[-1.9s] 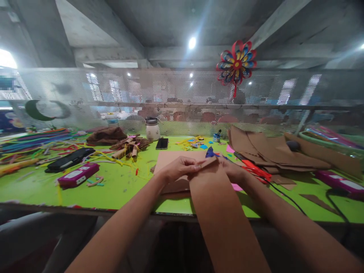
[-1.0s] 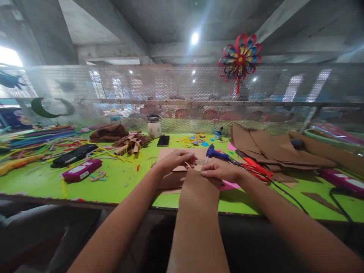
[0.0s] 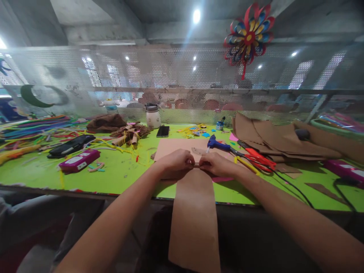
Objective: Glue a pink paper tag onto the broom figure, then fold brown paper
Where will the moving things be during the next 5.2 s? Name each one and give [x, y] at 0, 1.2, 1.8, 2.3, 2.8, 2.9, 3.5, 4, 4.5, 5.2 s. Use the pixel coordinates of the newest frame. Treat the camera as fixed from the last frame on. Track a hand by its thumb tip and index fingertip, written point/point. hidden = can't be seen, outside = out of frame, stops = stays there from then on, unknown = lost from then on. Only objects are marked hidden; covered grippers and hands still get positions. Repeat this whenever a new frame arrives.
long brown paper strip: [195, 210] [195, 208] [197, 207] [205, 206] [202, 202] [202, 202] [210, 202] [211, 202] [211, 206] [207, 208]
left hand: [191, 166]/[194, 167] [187, 166]/[186, 170] [194, 156]/[189, 164] [198, 166]/[198, 169] [197, 163]/[197, 165] [197, 162]/[197, 164] [195, 165]/[192, 168] [195, 165]/[191, 169] [198, 164]/[194, 169] [196, 163]/[189, 169]
right hand: [202, 166]/[201, 169] [210, 175]/[209, 174] [208, 171]/[204, 169] [206, 166]/[202, 165] [199, 159]/[207, 166] [198, 159]/[206, 163] [205, 159]/[211, 163] [205, 159]/[210, 164] [201, 161]/[210, 167] [202, 164]/[209, 171]

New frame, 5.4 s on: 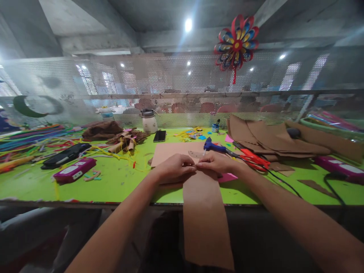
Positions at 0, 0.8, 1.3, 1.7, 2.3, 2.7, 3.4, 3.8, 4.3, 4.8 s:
long brown paper strip: [205, 212] [206, 203] [209, 187] [202, 193] [189, 202] [204, 215] [209, 213] [201, 212] [202, 209] [200, 207]
left hand: [196, 169]/[193, 172] [193, 165]/[186, 171] [190, 156]/[187, 163] [197, 171]/[200, 174] [194, 164]/[192, 171] [193, 170]/[193, 172] [189, 171]/[190, 171] [187, 169]/[190, 172] [187, 170]/[190, 174] [189, 168]/[189, 169]
right hand: [198, 167]/[206, 172] [204, 160]/[209, 165] [211, 142]/[206, 149] [205, 169]/[201, 167] [196, 167]/[197, 171] [195, 170]/[196, 172] [207, 169]/[205, 173] [202, 169]/[205, 172] [208, 173]/[207, 175] unknown

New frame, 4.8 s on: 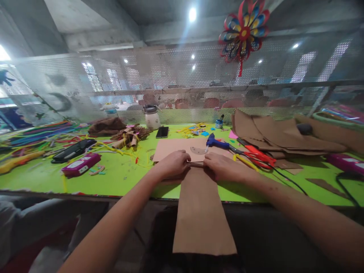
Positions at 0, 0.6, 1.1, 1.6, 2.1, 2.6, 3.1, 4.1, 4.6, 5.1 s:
long brown paper strip: [201, 203] [201, 205] [199, 205] [200, 204] [201, 204] [207, 201] [215, 197] [222, 191] [218, 188] [215, 197]
left hand: [190, 164]/[190, 165] [187, 168]/[186, 172] [195, 156]/[188, 164] [195, 160]/[193, 166] [194, 158]/[196, 162] [196, 158]/[199, 162] [195, 161]/[194, 166] [196, 160]/[192, 165] [194, 155]/[187, 162] [197, 167]/[198, 172]

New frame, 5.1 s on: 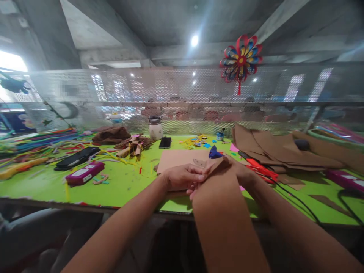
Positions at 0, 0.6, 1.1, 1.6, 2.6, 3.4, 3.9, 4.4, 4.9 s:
long brown paper strip: [223, 210] [195, 213] [200, 215] [205, 217] [204, 218] [204, 216] [203, 218] stops
left hand: [204, 179]/[205, 183] [196, 160]/[197, 163] [199, 174]/[199, 176] [198, 176]/[198, 176] [197, 176]/[197, 177] [189, 177]/[192, 178] [196, 176]/[192, 179] [195, 176]/[191, 178] [193, 175]/[193, 178]

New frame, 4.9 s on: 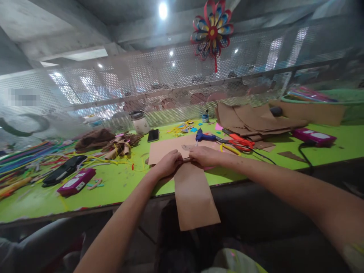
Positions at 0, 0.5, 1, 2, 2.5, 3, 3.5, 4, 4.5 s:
long brown paper strip: [193, 193] [191, 193] [195, 196] [199, 193] [197, 182] [197, 188] [201, 183] [200, 182] [197, 182]
left hand: [181, 161]/[182, 163] [180, 162]/[182, 165] [182, 162]/[180, 164] [174, 157]/[178, 157] [181, 151]/[178, 158] [185, 153]/[186, 156] [184, 155]/[182, 160] [184, 154]/[181, 161] [182, 153]/[178, 160]
right hand: [194, 162]/[195, 162] [198, 163]/[196, 162] [193, 160]/[194, 161] [197, 160]/[194, 159] [192, 150]/[190, 153] [190, 152]/[192, 156] [190, 149]/[196, 153] [193, 149]/[197, 152] [193, 146]/[197, 150]

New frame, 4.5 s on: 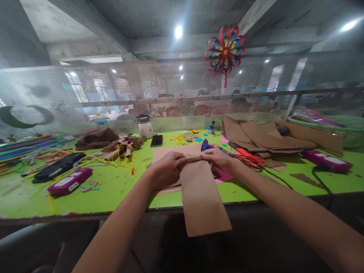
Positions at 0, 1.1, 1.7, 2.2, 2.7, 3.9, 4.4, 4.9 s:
long brown paper strip: [202, 196] [216, 181] [197, 209] [198, 207] [200, 206] [200, 206] [202, 200] [210, 199]
left hand: [188, 161]/[183, 169] [183, 149]/[186, 152] [194, 169]/[194, 172] [190, 172]/[190, 172] [188, 173]/[186, 173] [184, 176]/[186, 176] [187, 162]/[183, 172] [192, 166]/[189, 172]
right hand: [201, 155]/[205, 160] [198, 166]/[200, 171] [195, 170]/[198, 173] [198, 172]/[197, 173] [197, 170]/[197, 174] [206, 176]/[206, 176] [201, 164]/[200, 168] [200, 161]/[198, 164]

